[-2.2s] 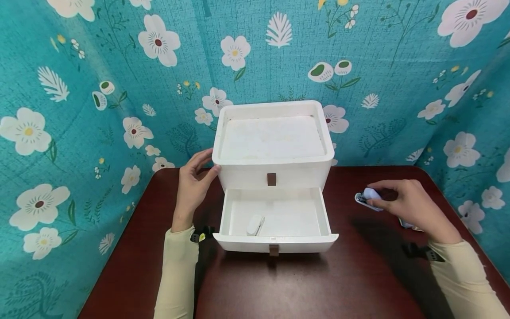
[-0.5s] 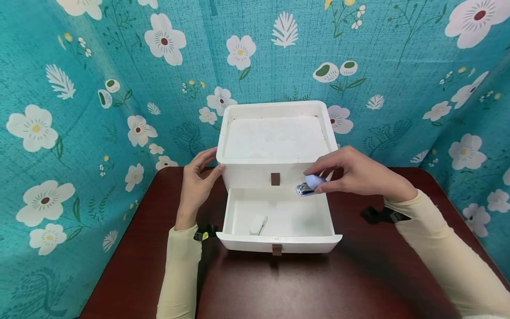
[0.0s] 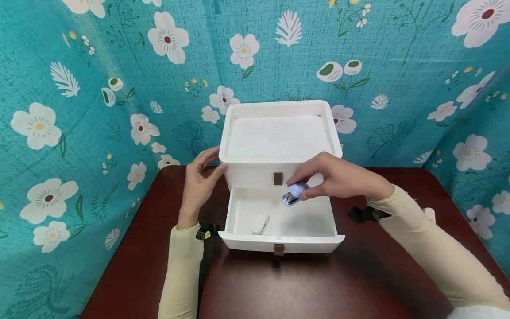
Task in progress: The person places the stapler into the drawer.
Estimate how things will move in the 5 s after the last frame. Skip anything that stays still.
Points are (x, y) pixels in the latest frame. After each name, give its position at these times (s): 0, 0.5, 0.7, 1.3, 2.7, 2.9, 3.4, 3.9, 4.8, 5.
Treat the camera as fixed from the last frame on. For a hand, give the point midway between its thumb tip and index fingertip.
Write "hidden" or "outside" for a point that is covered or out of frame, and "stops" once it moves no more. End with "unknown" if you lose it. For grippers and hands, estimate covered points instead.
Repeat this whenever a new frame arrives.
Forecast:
blue mini stapler: (294, 194) (280, 204) (279, 208) (275, 217) (278, 222) stops
right hand: (297, 195) (282, 206) (279, 210) (278, 216) (282, 225) (281, 225) (283, 220) (291, 216) (298, 264) (293, 264)

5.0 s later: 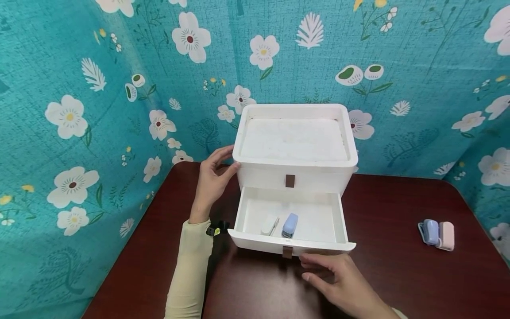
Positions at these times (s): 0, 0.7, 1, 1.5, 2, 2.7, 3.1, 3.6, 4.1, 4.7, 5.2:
white plastic drawer with brown tab: (290, 229) (290, 229) (290, 229) (291, 226) (291, 209) (289, 198) stops
white plastic drawer with brown tab: hidden hidden hidden hidden hidden (287, 211) (287, 211) (287, 211) (288, 212) (289, 216) (290, 229)
right hand: (304, 268) (294, 265) (292, 263) (292, 256) (295, 225) (293, 204) (297, 213) (297, 219) (293, 217) (292, 229) (294, 251)

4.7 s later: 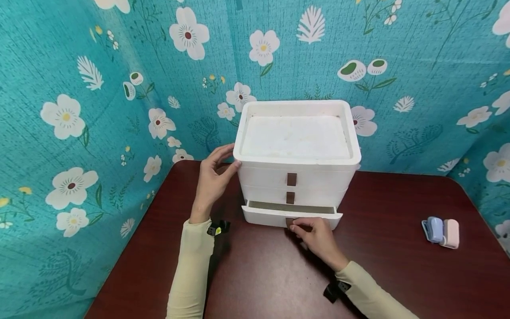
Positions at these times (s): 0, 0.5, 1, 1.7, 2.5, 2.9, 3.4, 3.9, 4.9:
white plastic drawer with brown tab: (290, 215) (292, 228) (290, 235) stops
right hand: (294, 228) (295, 251) (294, 267) (296, 267) (338, 217) (357, 207) (394, 199) (422, 198) (448, 214)

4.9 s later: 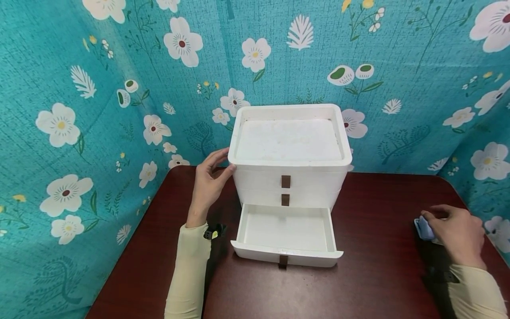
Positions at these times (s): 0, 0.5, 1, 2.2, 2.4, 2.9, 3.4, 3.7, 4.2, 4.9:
blue mini stapler: (424, 229) (419, 226) (411, 224) (390, 208) (385, 207) (358, 207) (325, 204) (306, 205) (284, 209) (270, 216)
right hand: (438, 212) (438, 219) (423, 222) (398, 203) (392, 202) (365, 204) (328, 203) (309, 205) (287, 211) (275, 218)

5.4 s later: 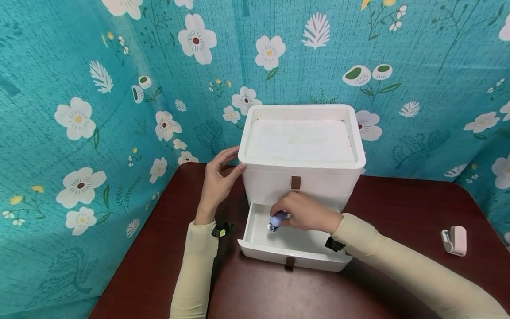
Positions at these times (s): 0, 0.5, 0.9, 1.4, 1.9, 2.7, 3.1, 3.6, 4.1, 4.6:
blue mini stapler: (276, 222) (273, 231) (273, 236) (274, 238) stops
right hand: (281, 223) (279, 229) (279, 235) (280, 239) (277, 240) (279, 230) (289, 226) (319, 219) (366, 208) (413, 205)

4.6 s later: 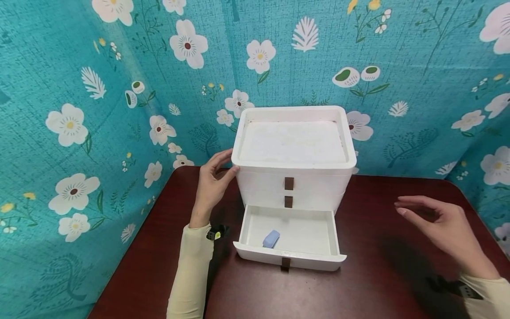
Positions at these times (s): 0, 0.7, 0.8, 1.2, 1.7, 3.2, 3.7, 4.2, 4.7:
pink mini stapler: (447, 237) (447, 237) (447, 237) (447, 237) (448, 236) (436, 223) (413, 213) (386, 207) (352, 210)
right hand: (403, 203) (457, 214) (462, 217) (469, 224) (462, 232) (448, 216) (421, 201) (392, 197) (352, 204)

